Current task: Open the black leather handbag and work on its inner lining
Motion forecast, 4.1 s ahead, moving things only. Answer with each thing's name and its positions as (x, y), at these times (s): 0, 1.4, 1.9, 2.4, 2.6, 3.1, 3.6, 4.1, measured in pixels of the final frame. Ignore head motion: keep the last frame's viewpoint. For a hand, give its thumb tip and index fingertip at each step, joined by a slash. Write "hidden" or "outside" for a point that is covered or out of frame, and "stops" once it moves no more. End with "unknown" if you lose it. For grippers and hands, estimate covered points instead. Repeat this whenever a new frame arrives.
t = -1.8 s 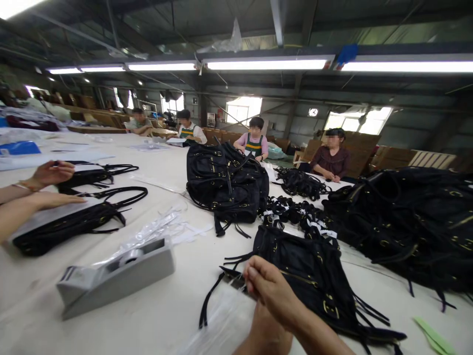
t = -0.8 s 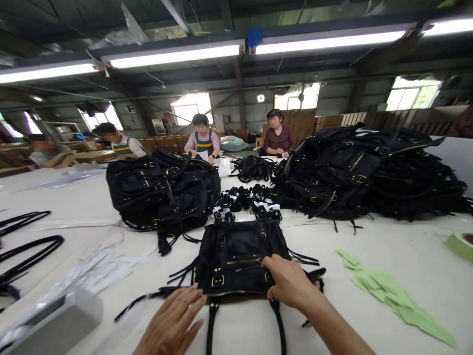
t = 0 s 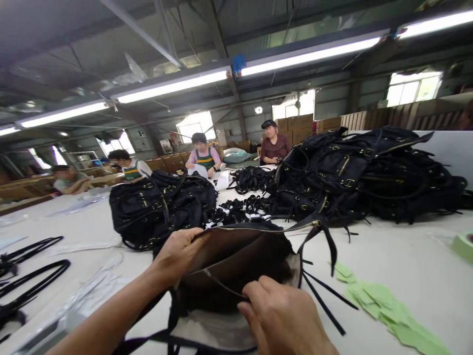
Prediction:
black leather handbag: (240, 281) (220, 294) (194, 305) (219, 324) (194, 341) outside outside outside
right hand: (241, 308)/(245, 310) (256, 286)/(267, 297) unknown

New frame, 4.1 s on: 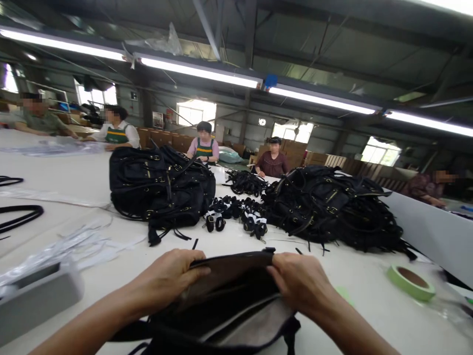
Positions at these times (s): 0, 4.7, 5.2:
black leather handbag: (229, 306) (247, 284) (256, 278)
left hand: (207, 266)/(203, 277) (259, 283)/(265, 268) (259, 278)/(259, 280)

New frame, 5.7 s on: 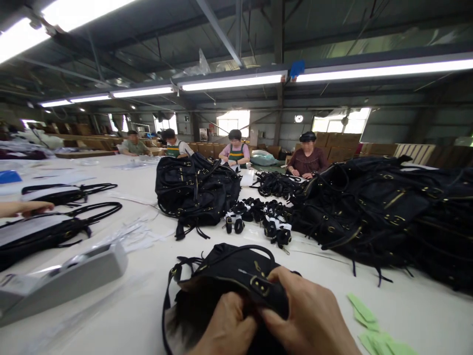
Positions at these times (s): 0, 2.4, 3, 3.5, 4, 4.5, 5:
black leather handbag: (236, 296) (232, 286) outside (225, 340) (225, 338) (226, 347) (212, 313)
left hand: (255, 317)/(271, 320) (206, 287)/(214, 296) (186, 312)/(184, 331) (180, 308)/(177, 327) (181, 308)/(179, 327) (175, 318)/(187, 322) (182, 321)/(195, 317)
right hand: (271, 304)/(271, 295) (232, 260)/(239, 280) (200, 338)/outside (189, 325)/(187, 343) (190, 329)/(183, 338) (188, 332)/(186, 342) unknown

